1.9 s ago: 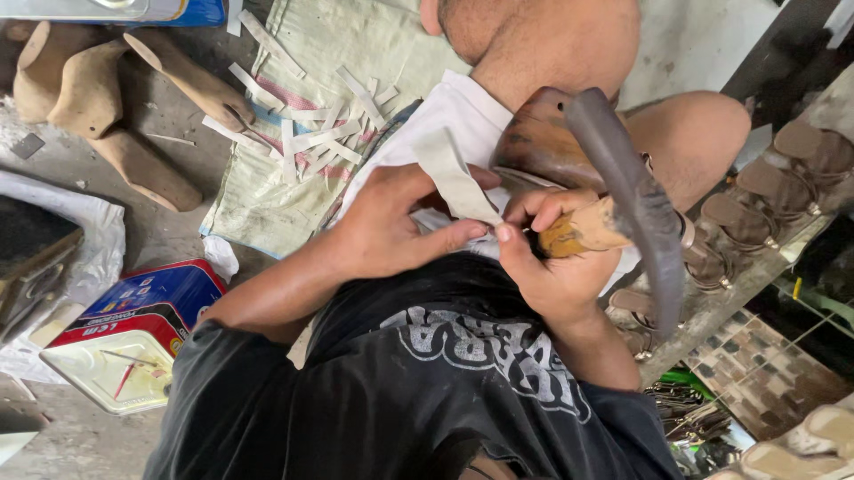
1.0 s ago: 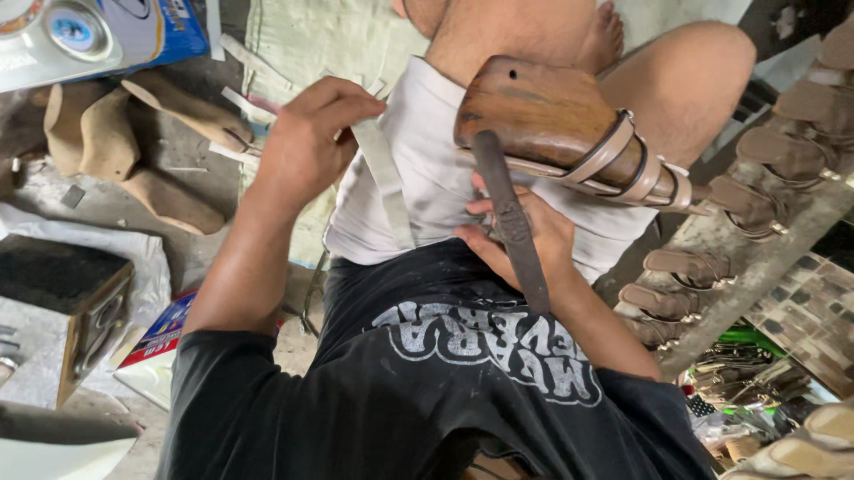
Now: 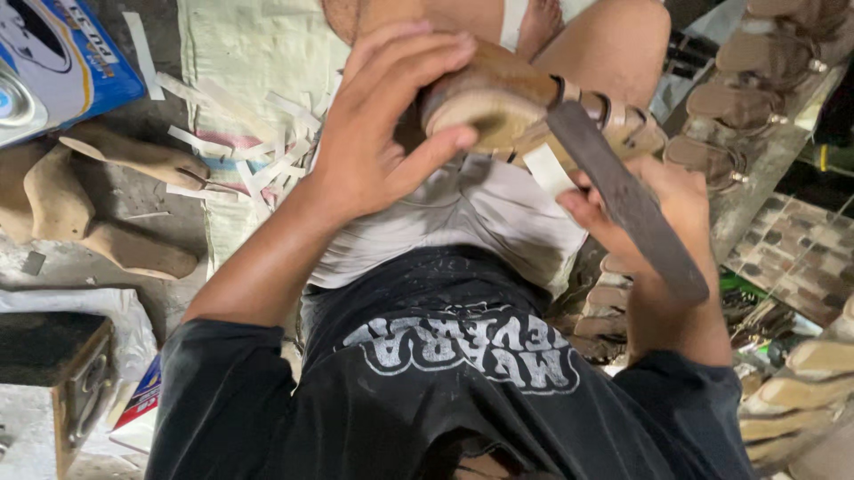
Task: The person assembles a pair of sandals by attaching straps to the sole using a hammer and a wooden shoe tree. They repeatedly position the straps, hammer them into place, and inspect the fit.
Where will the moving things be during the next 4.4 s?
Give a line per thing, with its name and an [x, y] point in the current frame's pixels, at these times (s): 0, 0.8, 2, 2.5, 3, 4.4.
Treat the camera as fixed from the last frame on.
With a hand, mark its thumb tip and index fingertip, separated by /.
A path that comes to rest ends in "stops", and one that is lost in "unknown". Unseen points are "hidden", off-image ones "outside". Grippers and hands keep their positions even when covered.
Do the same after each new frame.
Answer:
hammer with wooden handle: [627, 207] [574, 253] hidden hidden hidden hidden
dark brown wooden shoe last: [500, 77] [528, 71] [399, 72] [439, 121] [415, 123] [424, 210]
tan strapped sandal: [534, 123] [568, 106] [461, 139] [515, 93] [317, 67] outside
wide white strip: [550, 173] [550, 135] hidden hidden hidden hidden
left hand: [466, 136]/[460, 50] [490, 103]/[449, 28] [522, 153]/[614, 96] [368, 47]/outside outside [457, 149]/[471, 68]
right hand: [563, 198]/[598, 185] [547, 257]/[572, 218] [495, 124]/[497, 129] [564, 210]/[590, 131] [459, 211]/[488, 147] [547, 200]/[539, 163]

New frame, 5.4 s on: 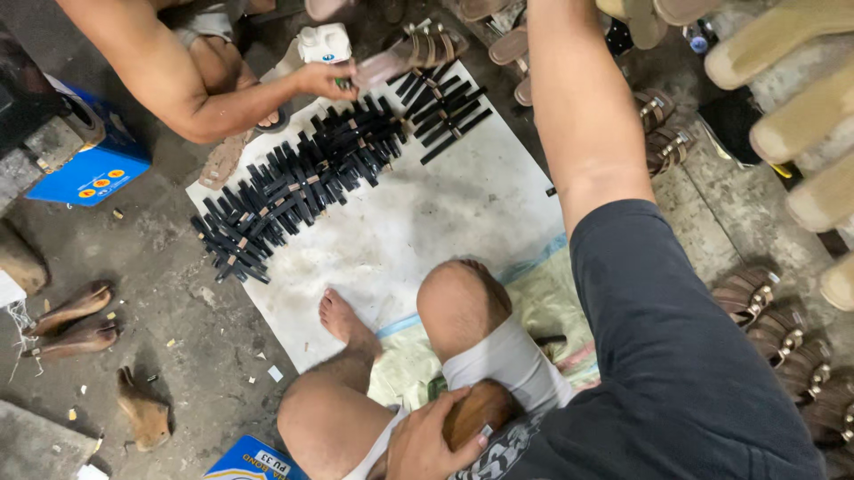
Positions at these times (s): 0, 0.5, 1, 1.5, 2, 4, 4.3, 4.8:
dark brown wooden shoe last: [478, 413] [488, 407] [496, 433] outside [374, 454] [371, 451] [415, 473] outside
tan sandal sole: hidden hidden hidden outside [308, 452] [335, 370] [367, 387] [371, 423]
tan strap upper with pearl studs: hidden hidden hidden hidden hidden hidden [382, 353] outside
left hand: [482, 442]/[465, 390] [483, 436]/[471, 386] [473, 442]/[466, 408] outside [331, 479]/[357, 415] [352, 398]/[337, 380] [391, 422]/[365, 385] outside/[390, 444]

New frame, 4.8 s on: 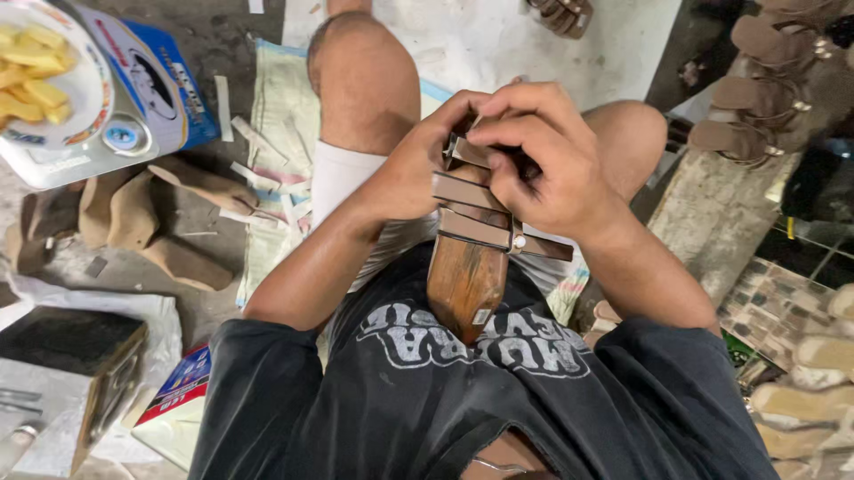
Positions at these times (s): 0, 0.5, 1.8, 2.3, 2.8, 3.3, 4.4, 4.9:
dark brown wooden shoe last: [470, 260] [468, 227] [477, 220] [477, 220] [467, 231] [443, 254] [522, 273] [518, 272]
tan sandal sole: [485, 81] [485, 115] [501, 116] [501, 119] [491, 133] [450, 164] [489, 246] [486, 244]
tan strap upper with pearl studs: [494, 213] [490, 227] [500, 231] [492, 235] [471, 246] [432, 273] [560, 282] [556, 283]
left hand: [496, 180]/[504, 112] [474, 183]/[480, 129] [477, 190]/[487, 129] [473, 188]/[486, 134] [450, 200]/[460, 150] [403, 227]/[414, 177] [514, 219]/[500, 204] [508, 203]/[501, 209]
right hand: [507, 150]/[495, 136] [542, 188]/[556, 164] [547, 206]/[550, 196] [536, 206]/[540, 198] [534, 209]/[529, 195] [506, 220]/[494, 208] [635, 217]/[622, 178] [624, 221]/[610, 179]

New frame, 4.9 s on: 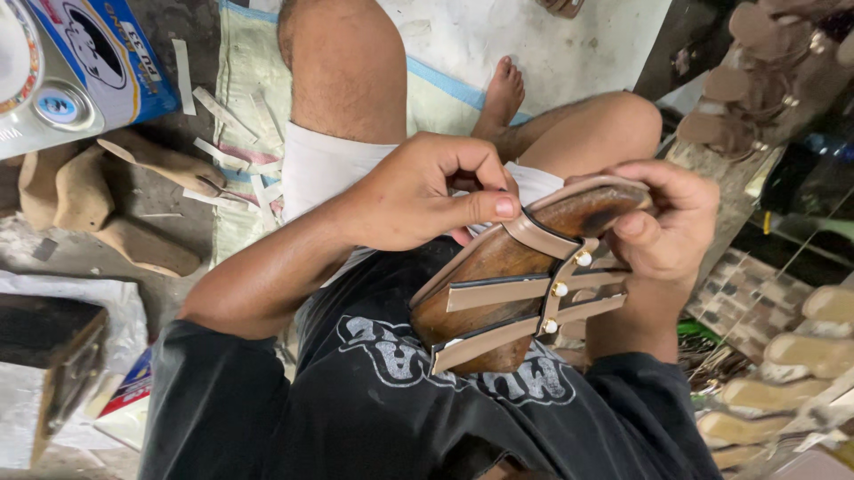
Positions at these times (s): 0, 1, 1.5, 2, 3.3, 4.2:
dark brown wooden shoe last: [514, 273] [468, 264] [507, 251] [547, 286] [490, 203] [387, 236]
tan sandal sole: [480, 243] [471, 177] [559, 139] [549, 226] [527, 98] [427, 243]
tan strap upper with pearl studs: [556, 289] [488, 287] [555, 239] [606, 269] [501, 213] [355, 219]
left hand: [512, 204]/[501, 209] [530, 201]/[525, 207] [437, 246]/[415, 242] [457, 264]/[464, 268] [498, 291]/[471, 201] [344, 282]/[397, 235]
right hand: [631, 226]/[614, 177] [531, 221]/[522, 174] [617, 179]/[601, 145] [675, 197]/[654, 156] [660, 223]/[660, 206] [458, 280]/[452, 281]

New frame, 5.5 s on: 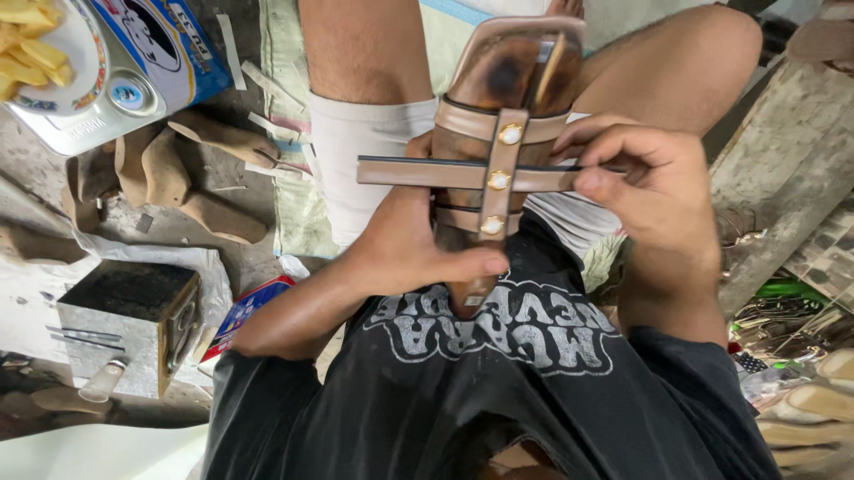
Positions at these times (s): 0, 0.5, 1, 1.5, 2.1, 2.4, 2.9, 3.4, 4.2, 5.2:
hammer with wooden handle: hidden hidden hidden hidden hidden hidden hidden [657, 93] [571, 139] [498, 149]
dark brown wooden shoe last: [491, 160] [434, 180] [481, 186] [542, 184] [586, 229] [416, 64] [452, 53] [482, 22] hidden [473, 50]
tan sandal sole: [507, 24] [482, 112] [560, 123] [584, 56] [605, 169] [583, 114] [517, 90] [531, 71] [548, 60] [494, 90]
tan strap upper with pearl studs: [499, 180] [419, 182] [454, 194] [578, 168] [628, 212] [570, 88] [540, 78] [563, 63] [585, 49] [521, 76]
left hand: [498, 268]/[468, 144] [394, 238]/[449, 172] [448, 264]/[491, 200] [490, 149]/[474, 159] [594, 206]/[611, 172] [570, 171]/[583, 68] [480, 91]/[444, 10] [489, 14]/outside [493, 18]/outside [431, 54]/[414, 6]
right hand: [581, 182]/[580, 173] [522, 196]/[513, 179] [515, 182]/[489, 105] [667, 61]/[635, 44] [812, 131]/[754, 81] [642, 46]/[635, 40] [515, 69]/[525, 61] [640, 119]/[667, 95] [580, 175]/[573, 154] [510, 192]/[524, 169]

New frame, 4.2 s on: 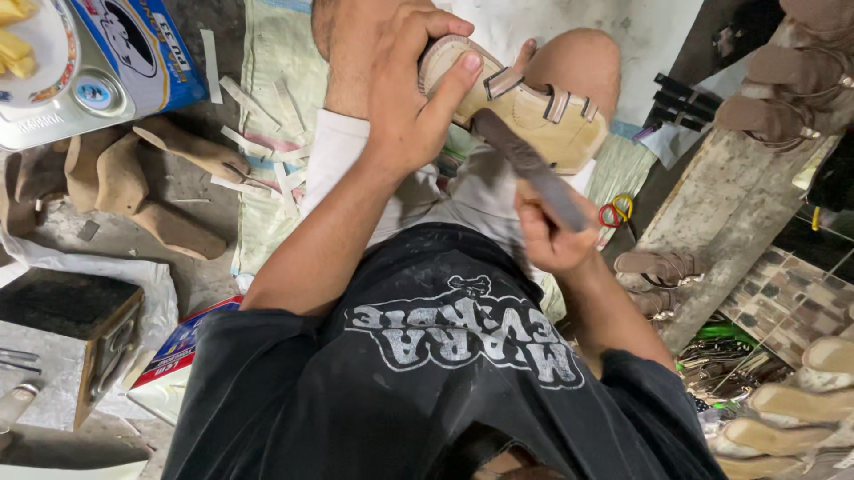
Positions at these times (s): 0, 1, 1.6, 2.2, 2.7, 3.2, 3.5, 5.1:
hammer with wooden handle: [536, 177] [470, 180] [531, 156] [634, 17] outside outside outside hidden
dark brown wooden shoe last: hidden [465, 92] [474, 69] [460, 85] [456, 58] [446, 37] stops
tan sandal sole: [518, 107] [480, 129] [499, 124] [466, 87] [465, 70] [466, 59] stops
tan strap upper with pearl studs: [550, 101] [495, 119] [533, 115] [522, 122] [582, 128] [595, 119] stops
left hand: [471, 61]/[459, 32] [412, 87]/[399, 43] [417, 80]/[419, 55] [419, 64]/[409, 17] [416, 66]/outside unknown
right hand: [544, 211]/[538, 191] [479, 222]/[493, 201] [515, 194]/[522, 170] [566, 79]/[667, 24] [670, 52]/[797, 7] [762, 40]/outside [744, 59]/[838, 19] outside

